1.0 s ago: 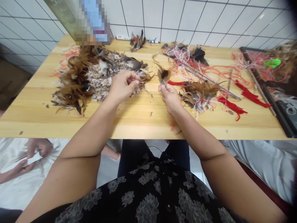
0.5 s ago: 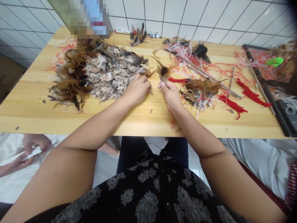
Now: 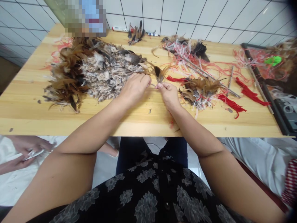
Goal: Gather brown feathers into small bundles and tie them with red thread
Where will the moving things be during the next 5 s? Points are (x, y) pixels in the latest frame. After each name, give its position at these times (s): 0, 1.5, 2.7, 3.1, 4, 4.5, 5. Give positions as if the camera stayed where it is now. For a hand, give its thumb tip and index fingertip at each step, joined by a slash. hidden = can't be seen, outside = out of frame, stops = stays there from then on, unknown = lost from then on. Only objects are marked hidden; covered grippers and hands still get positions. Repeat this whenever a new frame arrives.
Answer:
small bundle of brown feathers: (159, 74) (158, 73) (160, 70) (161, 68) (169, 67) (163, 71) (156, 75)
left hand: (146, 84)/(148, 86) (151, 85)/(151, 87) (139, 65)/(135, 69) (144, 69)/(139, 73) (140, 84)/(137, 85) (144, 88)/(138, 88) (153, 77)/(139, 84)
right hand: (154, 82)/(154, 88) (150, 81)/(156, 90) (150, 74)/(158, 86) (152, 73)/(157, 84) (157, 73)/(159, 83) unknown

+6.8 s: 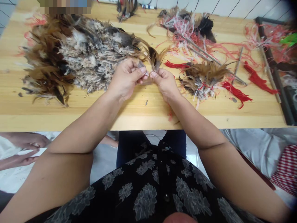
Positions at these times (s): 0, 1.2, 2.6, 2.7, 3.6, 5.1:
small bundle of brown feathers: (155, 59) (149, 65) (161, 54) (161, 55) (151, 61) (160, 53)
left hand: (148, 68)/(139, 71) (154, 74)/(144, 77) (147, 82)/(141, 83) (148, 74)/(140, 77) (156, 69)/(142, 71) (146, 75)/(137, 76)
right hand: (142, 67)/(147, 77) (137, 76)/(148, 83) (151, 60)/(154, 74) (151, 62)/(154, 75) (138, 72)/(146, 80) (153, 60)/(154, 76)

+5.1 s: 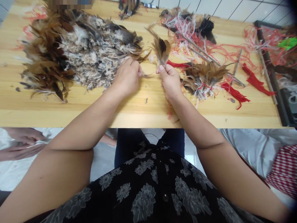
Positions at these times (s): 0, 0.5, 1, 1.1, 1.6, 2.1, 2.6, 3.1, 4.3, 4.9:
small bundle of brown feathers: (161, 51) (158, 54) (152, 62) (152, 63) (152, 60) (170, 46) (177, 43) (171, 44) (152, 58) (149, 58)
left hand: (146, 74)/(137, 74) (153, 69)/(143, 67) (155, 72)/(144, 71) (155, 73)/(144, 71) (153, 70)/(143, 69) (149, 69)/(142, 65) (153, 67)/(149, 53) (162, 44)/(146, 49) (157, 73)/(150, 73) (157, 69)/(147, 71)
right hand: (155, 59)/(154, 75) (152, 64)/(152, 76) (142, 68)/(148, 79) (141, 69)/(150, 80) (144, 69)/(150, 79) (161, 56)/(158, 71) (162, 52)/(160, 66) (165, 49)/(159, 66) (146, 69)/(148, 79) (139, 68)/(148, 77)

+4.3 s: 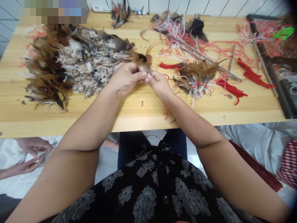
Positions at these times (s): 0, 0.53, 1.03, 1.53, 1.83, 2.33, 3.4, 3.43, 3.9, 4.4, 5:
small bundle of brown feathers: (144, 63) (141, 62) (177, 34) (180, 35) (185, 36) (166, 42) (150, 58) (149, 59) (154, 57) (146, 71) (136, 85)
short red thread: (167, 77) (167, 77) (167, 77) (167, 77) (167, 78) (155, 66) (146, 73) (145, 73) (145, 68) (149, 72) (138, 74)
left hand: (149, 76)/(143, 76) (148, 72)/(141, 75) (157, 76)/(153, 76) (159, 89)/(160, 89) (164, 79)/(160, 77) (157, 62)/(146, 64) (143, 66)/(140, 70) (143, 66)/(140, 70) (137, 67)/(139, 71) (147, 71)/(141, 77) (142, 69)/(136, 72)
right hand: (141, 73)/(144, 82) (132, 73)/(143, 81) (170, 40)/(171, 60) (167, 46)/(168, 59) (174, 46)/(172, 58) (158, 55)/(164, 67) (146, 70)/(152, 79) (145, 71)/(151, 80) (151, 66)/(155, 74) unknown

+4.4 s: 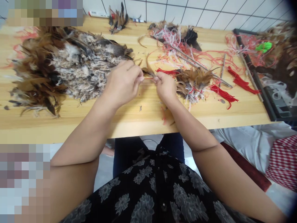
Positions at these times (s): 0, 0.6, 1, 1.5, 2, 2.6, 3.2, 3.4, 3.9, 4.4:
small bundle of brown feathers: (144, 76) (134, 90) (152, 63) (138, 89) (155, 57) (150, 61) (149, 62) (148, 62) (151, 59) (151, 57)
short red thread: (148, 79) (138, 80) (151, 78) (143, 84) (148, 75) (146, 83) (143, 85) (147, 85) (141, 70) (141, 71)
left hand: (146, 77)/(139, 82) (140, 74)/(134, 77) (147, 82)/(144, 85) (144, 80)/(139, 83) unknown

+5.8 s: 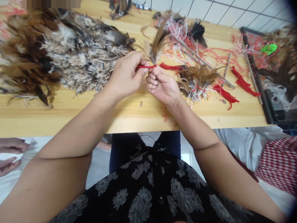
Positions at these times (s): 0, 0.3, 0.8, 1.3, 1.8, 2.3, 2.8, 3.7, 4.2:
small bundle of brown feathers: (156, 46) (155, 44) (154, 44) (160, 48) (158, 49) (155, 54) (159, 49) (152, 49) (152, 49)
short red thread: (146, 66) (150, 68) (144, 56) (145, 56) (149, 57) (147, 60) (146, 59) (150, 58) (150, 58)
left hand: (148, 70)/(142, 69) (151, 71)/(144, 69) (145, 59)/(138, 63) (147, 57)/(133, 60) (147, 60)/(140, 63) (148, 64)/(140, 64) (147, 59)/(132, 64) (152, 62)/(137, 62) (151, 69)/(143, 66)
right hand: (149, 68)/(157, 73) (151, 69)/(157, 73) (146, 70)/(153, 74) (144, 71)/(152, 75) (142, 73)/(152, 76) (142, 74)/(149, 78) (143, 73)/(153, 77) (144, 70)/(153, 78) (144, 70)/(150, 77)

